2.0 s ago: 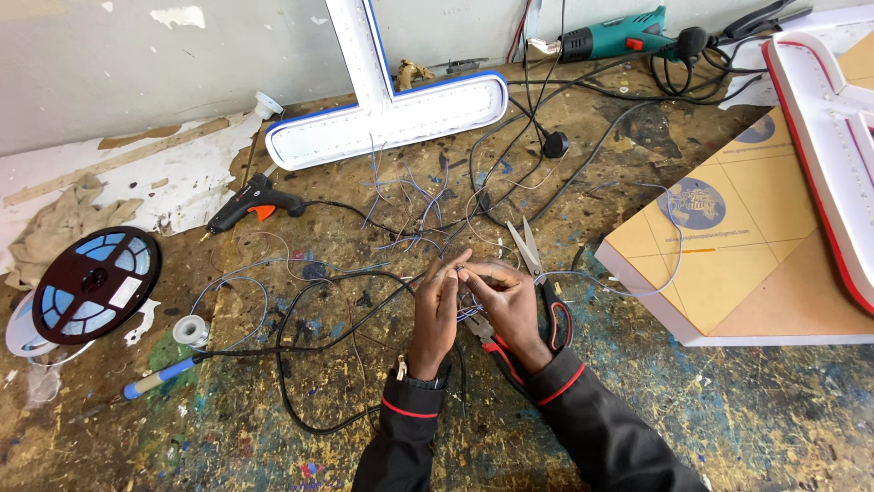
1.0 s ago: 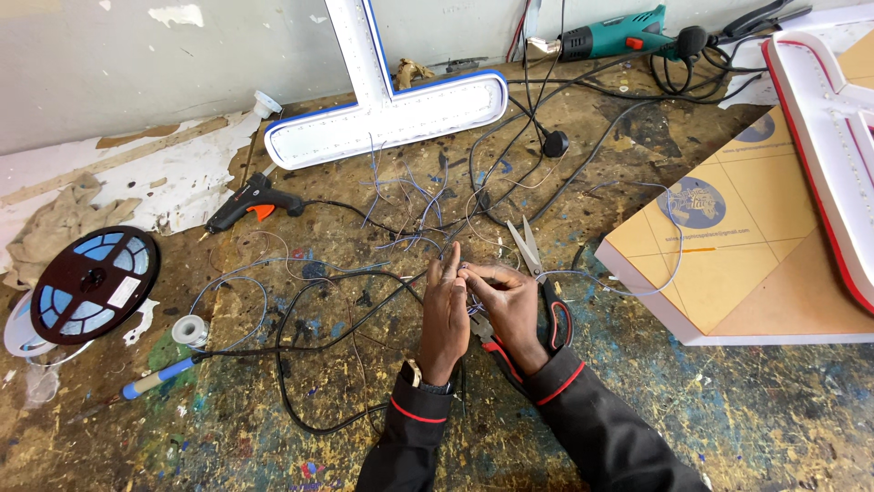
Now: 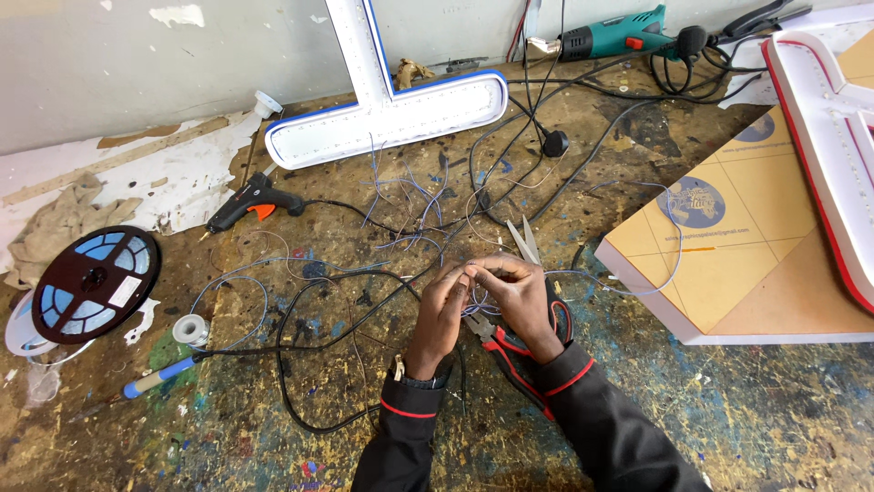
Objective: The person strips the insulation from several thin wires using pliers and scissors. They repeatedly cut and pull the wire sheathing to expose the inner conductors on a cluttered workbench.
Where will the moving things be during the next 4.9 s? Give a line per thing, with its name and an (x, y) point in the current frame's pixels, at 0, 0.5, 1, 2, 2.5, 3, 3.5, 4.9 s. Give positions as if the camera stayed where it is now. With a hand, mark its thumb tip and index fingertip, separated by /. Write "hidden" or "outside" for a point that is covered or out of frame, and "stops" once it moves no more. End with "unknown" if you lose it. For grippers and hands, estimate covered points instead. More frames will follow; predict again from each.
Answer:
bundle of thin blue wires: (474, 306) (475, 306) (444, 311) (371, 304) (347, 312) (367, 304) stops
left hand: (463, 277)/(487, 257) (463, 271)/(479, 277) (414, 266)/(437, 270) (263, 298)/(261, 285) (259, 303)/(257, 293) (248, 308)/(246, 296) (278, 294)/(278, 278) (293, 292)/(293, 272)
right hand: (465, 270)/(468, 270) (465, 273)/(465, 276) (456, 274)/(446, 256) (454, 297)/(447, 287) (498, 258)/(499, 254) (480, 276)/(468, 273) (475, 287)/(474, 281) (540, 239)/(529, 240)

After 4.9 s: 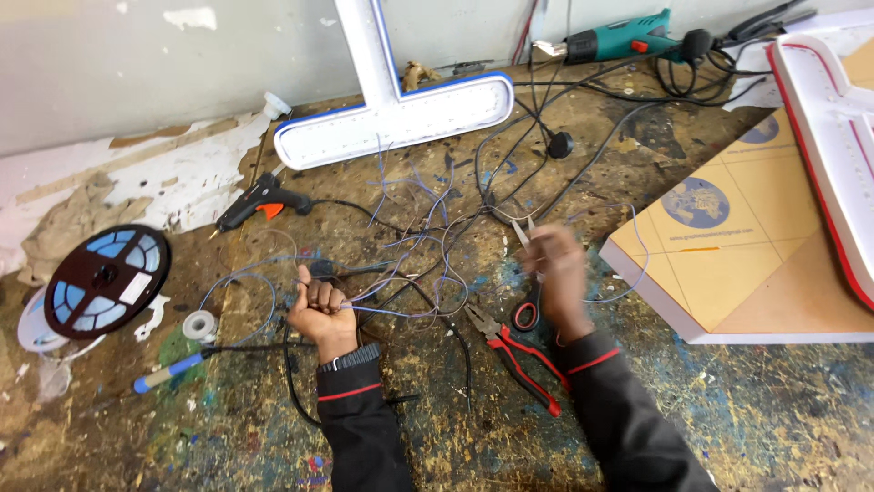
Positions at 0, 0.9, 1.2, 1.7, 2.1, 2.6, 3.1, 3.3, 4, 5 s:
bundle of thin blue wires: (371, 303) (383, 303) (384, 294) (384, 295) (400, 304) (391, 290) (382, 292) (382, 293) (387, 303) (394, 308)
left hand: (300, 285)/(301, 265) (320, 274)/(319, 254) (304, 280)/(303, 261) (311, 275)/(307, 256) (324, 270)/(324, 248) (297, 284)/(295, 258) (274, 285)/(278, 280) (305, 273)/(312, 256) (302, 276)/(308, 256) (301, 277)/(315, 280)
right hand: (544, 233)/(533, 234) (429, 310)/(439, 293) (468, 285)/(477, 283) (445, 298)/(446, 278) (432, 308)/(436, 305) (495, 269)/(484, 266) (520, 258)/(510, 257) (504, 285)/(481, 242) (428, 310)/(417, 311) (433, 322)/(427, 316)

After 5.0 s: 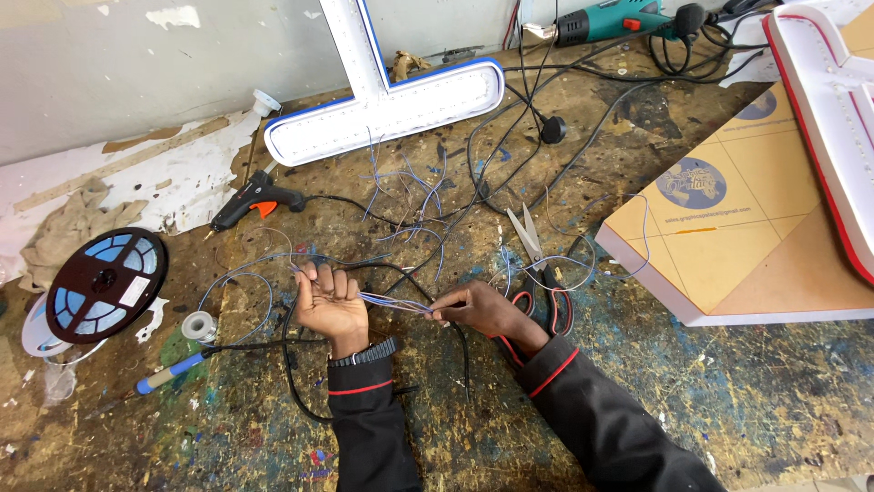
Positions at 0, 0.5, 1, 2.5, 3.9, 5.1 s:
bundle of thin blue wires: (392, 302) (395, 295) (395, 296) (385, 302) (397, 301) (400, 268)
left hand: (298, 275)/(311, 277) (303, 265)/(307, 256) (299, 270)/(310, 279) (286, 284)/(295, 295) (316, 262)/(337, 278) (332, 257)/(351, 245)
right hand: (432, 315)/(425, 310) (438, 303)/(430, 299) (441, 302)/(434, 299) (438, 308)/(430, 308) (431, 310)/(408, 303) (472, 267)/(466, 268)

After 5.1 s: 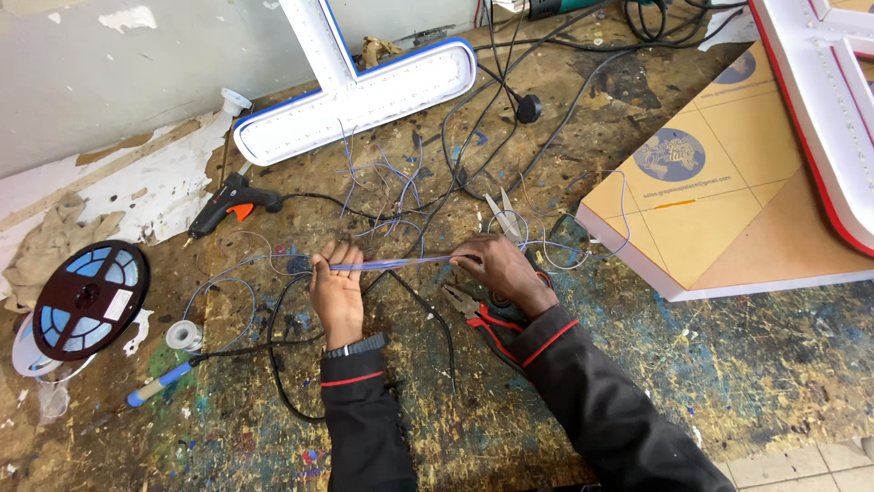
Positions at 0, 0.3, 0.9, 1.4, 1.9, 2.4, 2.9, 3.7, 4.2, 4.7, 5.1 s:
bundle of thin blue wires: (382, 264) (394, 280) (392, 276) (385, 266) (433, 257) (434, 255) (435, 256) (438, 254) (434, 256) (428, 250) (427, 246)
red-handled pliers: (488, 324) (488, 324) (488, 324) (488, 324) (488, 324) (488, 324) (488, 324) (488, 324) (488, 324) (475, 314) (470, 328)
left hand: (314, 258)/(333, 244) (303, 268)/(317, 264) (319, 243)/(303, 254) (438, 268)/(446, 259) (429, 259)/(433, 258) (424, 260)/(430, 258) (425, 258)/(432, 261) (431, 253)/(435, 254) (428, 254)/(434, 261) (420, 256)/(422, 256) (419, 253)/(420, 253)
right hand: (454, 258)/(450, 259) (446, 269)/(445, 268) (447, 269)/(448, 270) (444, 264)/(445, 263) (448, 254)/(441, 255) (452, 248)/(438, 246) (446, 255)/(440, 252) (450, 254)/(444, 252) (455, 260)/(465, 229) (482, 334)/(504, 333) (468, 342)/(468, 345)

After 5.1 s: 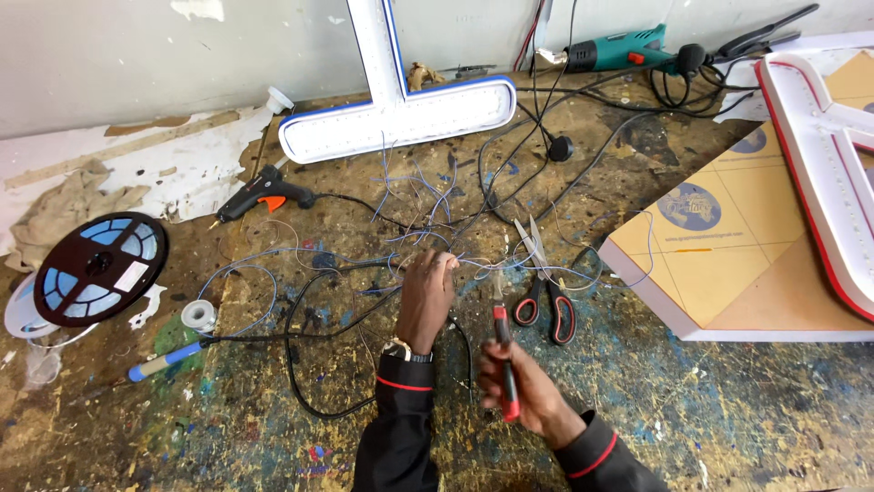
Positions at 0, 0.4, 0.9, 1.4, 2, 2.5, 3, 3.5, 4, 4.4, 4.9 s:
bundle of thin blue wires: (459, 261) (469, 263) (470, 268) (473, 269) (473, 270) (468, 273) (467, 284) (460, 287) (456, 287) (459, 290) (462, 282)
red-handled pliers: (503, 342) (485, 348) (492, 308) (496, 305) (499, 308) (492, 308) (498, 316) (494, 315) (490, 312) (500, 311) (500, 315)
left hand: (451, 267)/(451, 268) (465, 268)/(462, 266) (469, 269)/(466, 270) (470, 275)/(469, 276) (469, 276)/(470, 276) (468, 273)/(466, 280) (466, 285)/(469, 302) (461, 282)/(454, 292) (459, 277)/(449, 286) (468, 278)/(459, 288) (470, 274)/(467, 292)
right hand: (494, 357)/(492, 360) (479, 368)/(458, 363) (477, 328)/(470, 322) (485, 323)/(476, 317) (481, 321)/(476, 313) (481, 329)/(461, 313) (493, 335)/(479, 311) (480, 331)/(484, 327) (477, 329)/(462, 317) (489, 323)/(476, 315) (484, 324)/(476, 315)

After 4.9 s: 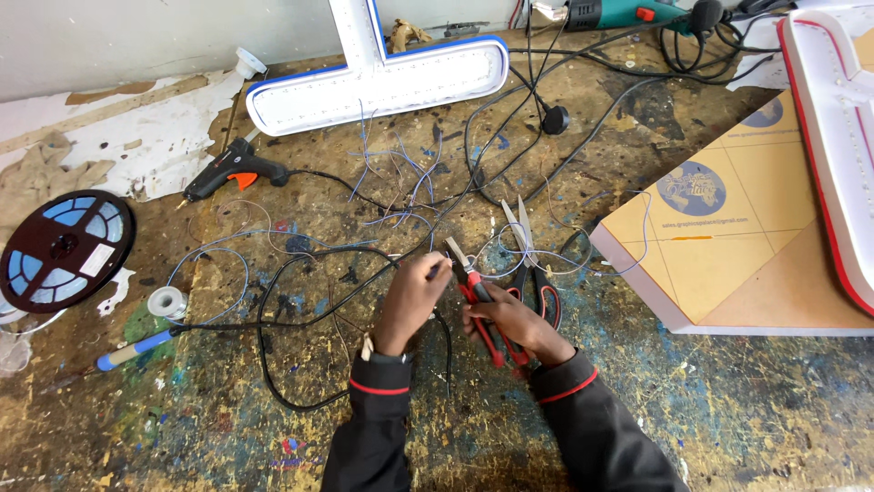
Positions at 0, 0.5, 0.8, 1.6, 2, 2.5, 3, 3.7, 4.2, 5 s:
bundle of thin blue wires: (440, 268) (437, 262) (434, 263) (442, 265) (335, 247) (381, 295) (351, 288) (437, 259) (379, 283) (385, 279)
red-handled pliers: (482, 301) (483, 301) (483, 300) (490, 303) (506, 292) (478, 297) (471, 299) (466, 301) (480, 310) (480, 310)
loose blue and white wire offcuts: hidden hidden hidden hidden (520, 250) (520, 250) (520, 250) (520, 250) (521, 252) (542, 241)
left hand: (448, 260)/(446, 278) (435, 265)/(449, 262) (431, 268)/(447, 268) (442, 272)/(456, 273) (334, 249)/(343, 238) (356, 232)/(374, 231) (314, 243)/(324, 228) (440, 251)/(447, 264) (341, 242)/(358, 238) (362, 241)/(365, 240)
right hand: (466, 310)/(458, 299) (462, 310)/(461, 305) (461, 306)/(451, 298) (469, 303)/(465, 304) (481, 299)/(482, 289) (468, 314)/(464, 275) (467, 321)/(464, 285) (453, 312)/(447, 282) (517, 258)/(529, 262) (523, 255)/(548, 254)

